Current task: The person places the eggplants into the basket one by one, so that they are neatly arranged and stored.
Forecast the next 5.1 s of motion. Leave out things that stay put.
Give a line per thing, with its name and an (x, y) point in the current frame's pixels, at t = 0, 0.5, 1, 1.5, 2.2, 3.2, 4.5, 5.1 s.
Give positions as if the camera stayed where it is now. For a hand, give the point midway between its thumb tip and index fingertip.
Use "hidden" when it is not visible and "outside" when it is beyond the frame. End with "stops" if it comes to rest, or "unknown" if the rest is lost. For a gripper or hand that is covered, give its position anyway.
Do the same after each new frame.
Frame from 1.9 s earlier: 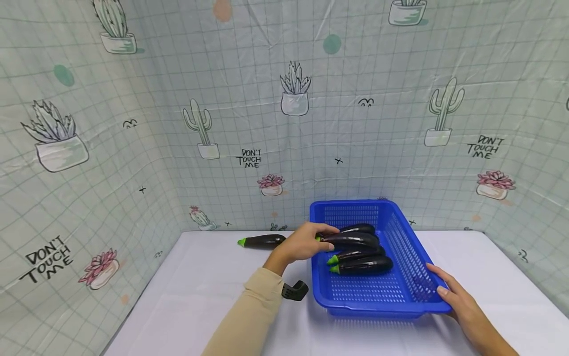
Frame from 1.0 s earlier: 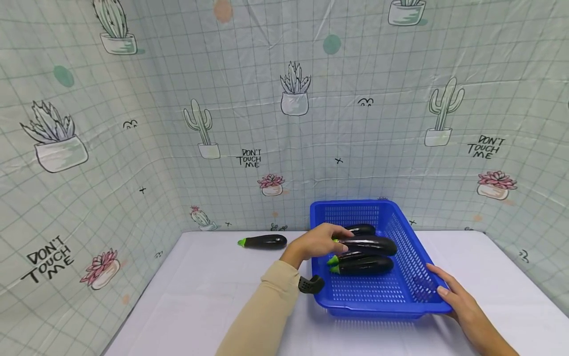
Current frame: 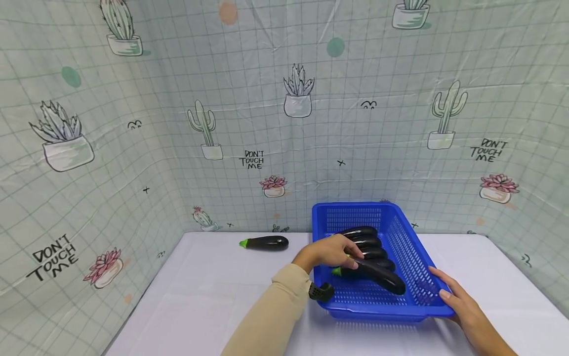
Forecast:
dark purple eggplant with green stem: (377, 274) (371, 280) (368, 277) (369, 278) (369, 279) (366, 293) stops
left hand: (361, 263) (359, 266) (355, 269) (354, 269) (353, 272) (357, 256) (303, 238) (281, 236)

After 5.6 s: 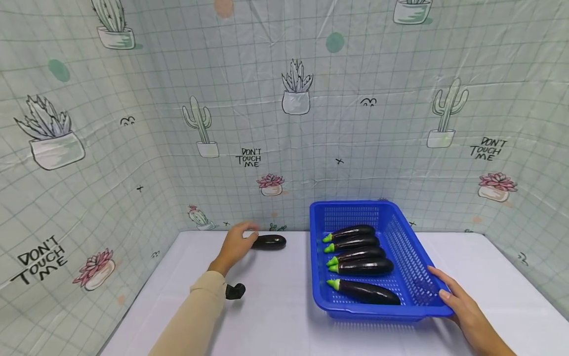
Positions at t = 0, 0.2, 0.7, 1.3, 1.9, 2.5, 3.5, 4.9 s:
left hand: (261, 229) (256, 229) (253, 229) (260, 237) (261, 241) (259, 244) (259, 243) (268, 237)

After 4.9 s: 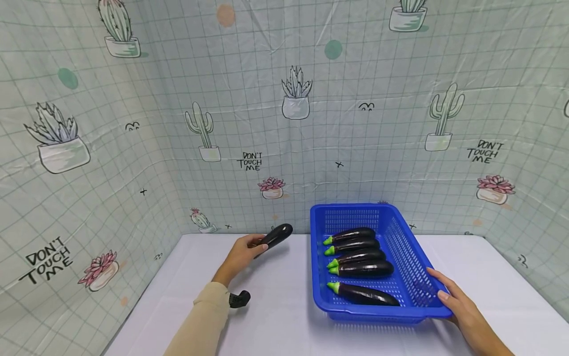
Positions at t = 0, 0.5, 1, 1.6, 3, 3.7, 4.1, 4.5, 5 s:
dark purple eggplant with green stem: (271, 238) (277, 235) (289, 238) (295, 239) (318, 252) (332, 258) (340, 253) (353, 254) (366, 251)
left hand: (269, 240) (275, 238) (286, 240) (293, 241) (313, 252) (325, 258) (335, 252) (344, 251) (356, 248)

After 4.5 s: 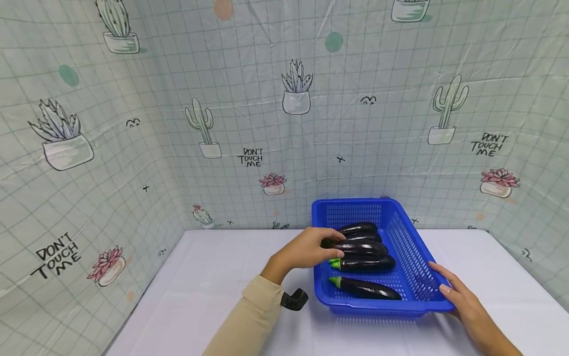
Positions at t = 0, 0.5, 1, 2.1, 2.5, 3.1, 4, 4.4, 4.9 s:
dark purple eggplant with green stem: (355, 248) (367, 245) (366, 244) (366, 256) (365, 258) (365, 260) (364, 276) stops
left hand: (346, 246) (358, 242) (357, 241) (359, 256) (359, 259) (358, 258) (356, 242) (326, 239) (311, 245)

